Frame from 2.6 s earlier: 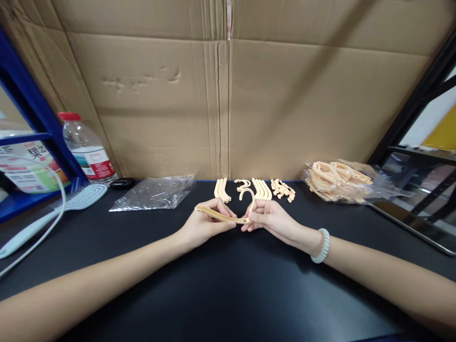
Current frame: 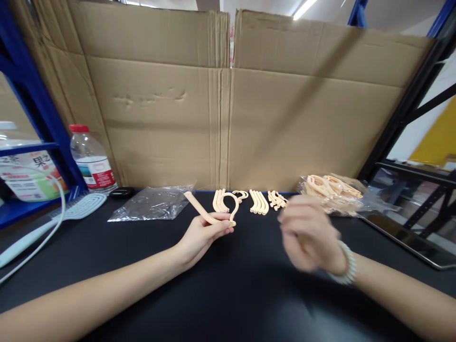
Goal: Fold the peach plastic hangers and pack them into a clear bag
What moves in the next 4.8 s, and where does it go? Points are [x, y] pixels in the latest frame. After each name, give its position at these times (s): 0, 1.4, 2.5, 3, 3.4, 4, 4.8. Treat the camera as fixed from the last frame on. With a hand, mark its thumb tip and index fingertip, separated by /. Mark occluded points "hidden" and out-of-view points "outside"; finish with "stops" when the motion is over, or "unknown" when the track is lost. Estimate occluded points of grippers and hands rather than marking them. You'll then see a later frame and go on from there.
peach plastic hanger arm: [205, 215] [211, 219] [214, 225] [212, 223] [212, 220] [214, 216] [219, 229]
peach plastic hanger hook: [236, 201] [234, 212] [229, 225] [228, 221] [232, 218] [237, 208] [250, 211]
peach plastic hanger arm: [254, 201] [252, 199] [258, 213] [258, 214] [259, 219] [264, 219] [266, 230]
left hand: [233, 222]/[231, 217] [241, 233]/[236, 230] [245, 243]/[241, 240] [243, 241]/[239, 238] [242, 238]/[236, 237] [239, 230]/[230, 224] [218, 222]/[213, 225]

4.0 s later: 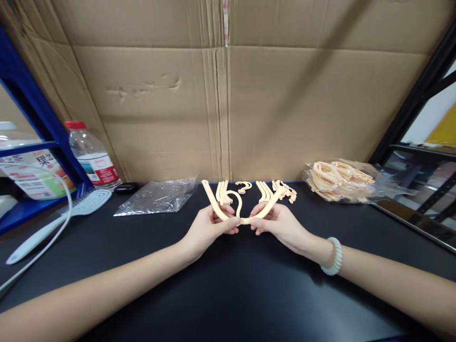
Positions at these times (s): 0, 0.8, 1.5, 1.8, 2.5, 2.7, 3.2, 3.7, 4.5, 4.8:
peach plastic hanger arm: [216, 207] [222, 220] [223, 219] stops
peach plastic hanger hook: [239, 199] [253, 201] [249, 200] stops
peach plastic hanger arm: [267, 208] [270, 220] [268, 215] stops
left hand: [242, 220]/[233, 215] [220, 213]/[215, 216] [218, 218]/[218, 218] [219, 217]/[218, 218] [220, 215]/[219, 218] [220, 215]/[219, 218] [220, 214]/[219, 216] [219, 214]/[219, 216] [214, 206]/[214, 212] [207, 203]/[210, 209]
right hand: [251, 223]/[253, 216] [274, 220]/[278, 217] [272, 216]/[276, 215] [272, 215]/[276, 214] [272, 214]/[277, 213] [273, 214]/[277, 213] [274, 214]/[278, 213] [277, 212]/[279, 213] [276, 212]/[277, 211] [273, 199]/[279, 205]

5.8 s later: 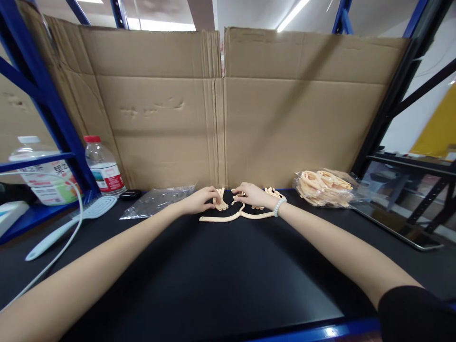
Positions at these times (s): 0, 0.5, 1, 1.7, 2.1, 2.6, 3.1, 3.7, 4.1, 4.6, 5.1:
peach plastic hanger arm: [217, 199] [219, 197] [223, 186] [224, 211] [219, 211] [218, 216] [219, 220] [221, 223] [221, 222] [221, 216] [216, 216]
peach plastic hanger hook: [236, 191] [237, 183] [252, 189] [249, 203] [254, 207] [251, 207] [250, 203] [248, 202] [249, 202] [250, 202] [245, 204]
left hand: [215, 205]/[220, 205] [219, 205]/[221, 208] [219, 195]/[226, 198] [232, 221]/[221, 207] [231, 219]/[229, 218] [233, 223]/[234, 223] [235, 226]/[237, 226] [237, 229]/[241, 226] [239, 230]/[241, 227] [238, 223]/[235, 220] [242, 228]/[239, 222]
right hand: [236, 198]/[232, 194] [239, 185]/[237, 186] [253, 193]/[253, 194] [250, 212]/[252, 211] [247, 218]/[249, 217] [245, 219]/[243, 221] [245, 219]/[244, 223] [244, 220]/[247, 225] [243, 219]/[248, 225] [243, 221]/[248, 226] [250, 206]/[245, 210]

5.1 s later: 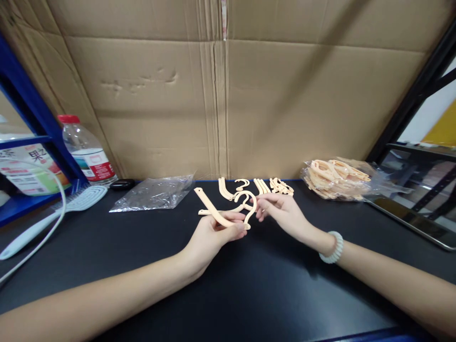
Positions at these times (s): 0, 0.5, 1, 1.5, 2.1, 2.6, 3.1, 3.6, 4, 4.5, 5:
peach plastic hanger arm: [216, 214] [214, 213] [212, 213] [213, 212] [216, 216] [214, 217] [214, 214] [205, 201] [216, 198] [222, 219] [222, 217]
peach plastic hanger hook: [252, 199] [248, 198] [247, 198] [243, 201] [238, 214] [237, 217] [242, 207] [232, 185] [250, 182] [250, 196] [249, 197]
peach plastic hanger arm: [259, 187] [258, 187] [263, 185] [263, 186] [261, 205] [259, 211] [257, 209] [262, 206] [268, 208] [270, 216] [269, 215]
left hand: [247, 226]/[243, 219] [247, 222]/[243, 218] [246, 226]/[241, 220] [248, 227]/[242, 224] [249, 235]/[245, 231] [249, 238]/[244, 234] [248, 230]/[239, 227] [234, 208]/[228, 207] [213, 197]/[211, 193] [214, 219]/[209, 217] [213, 217]/[214, 214]
right hand: [256, 201]/[250, 205] [258, 200]/[252, 202] [272, 182]/[266, 183] [261, 211]/[260, 191] [251, 224]/[247, 215] [249, 232]/[247, 226] [249, 232]/[249, 227] [264, 211]/[267, 204] [274, 210]/[275, 206] [276, 214]/[280, 212] [275, 212]/[279, 213]

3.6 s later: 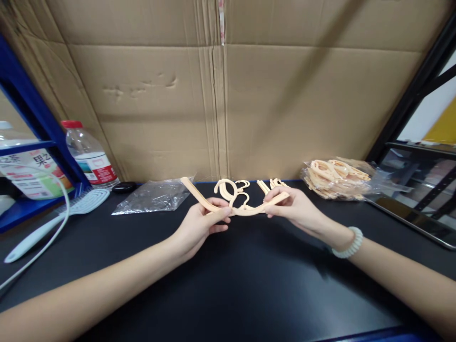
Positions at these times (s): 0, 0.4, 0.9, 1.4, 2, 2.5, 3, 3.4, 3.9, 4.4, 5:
peach plastic hanger arm: [206, 203] [216, 200] [223, 221] [223, 219] stops
peach plastic hanger hook: [232, 186] [250, 183] [250, 197] stops
peach plastic hanger arm: [262, 207] [267, 209] [270, 217] [269, 216] [269, 214] [270, 213] [269, 213] [263, 215] stops
left hand: [234, 209]/[229, 208] [214, 198]/[211, 195] [215, 220]/[211, 219] [214, 219]/[215, 216] [215, 218]/[215, 215] [215, 216]/[215, 213] [215, 215]/[215, 212] [208, 202]/[210, 206] [201, 200]/[206, 206] [205, 201]/[207, 205] [201, 200]/[206, 204]
right hand: [264, 212]/[267, 205] [274, 210]/[275, 206] [277, 215]/[281, 213] [275, 213]/[279, 214] [278, 211]/[278, 210] [280, 210]/[277, 209] [274, 210]/[268, 207] [269, 216]/[267, 221] [266, 226]/[264, 232] stops

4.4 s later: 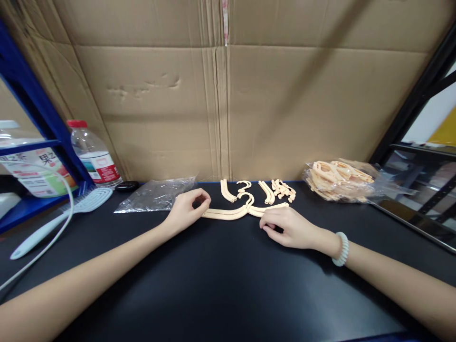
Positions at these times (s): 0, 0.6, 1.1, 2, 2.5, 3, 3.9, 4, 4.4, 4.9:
peach plastic hanger arm: [224, 191] [224, 191] [224, 191] [224, 191] [223, 192] [231, 197] [231, 209] [230, 208] [224, 208] [224, 209]
peach plastic hanger hook: [244, 183] [244, 183] [244, 183] [242, 183] [243, 180] [264, 196] [259, 193] [262, 192] [262, 198] [260, 195]
left hand: [207, 201]/[209, 205] [203, 200]/[208, 204] [209, 193]/[215, 192] [220, 195]/[227, 198] [222, 193]/[226, 198] [225, 199]/[237, 204] [240, 213]/[238, 199] [239, 213]/[238, 203] [236, 212]/[233, 210] [237, 214]/[233, 213]
right hand: [267, 227]/[266, 233] [267, 227]/[266, 234] [268, 198]/[264, 200] [246, 189]/[241, 188] [244, 180]/[243, 181] [261, 193]/[258, 191] [252, 215]/[253, 204] [252, 215]/[250, 210] [251, 218]/[252, 215] [250, 218]/[251, 218]

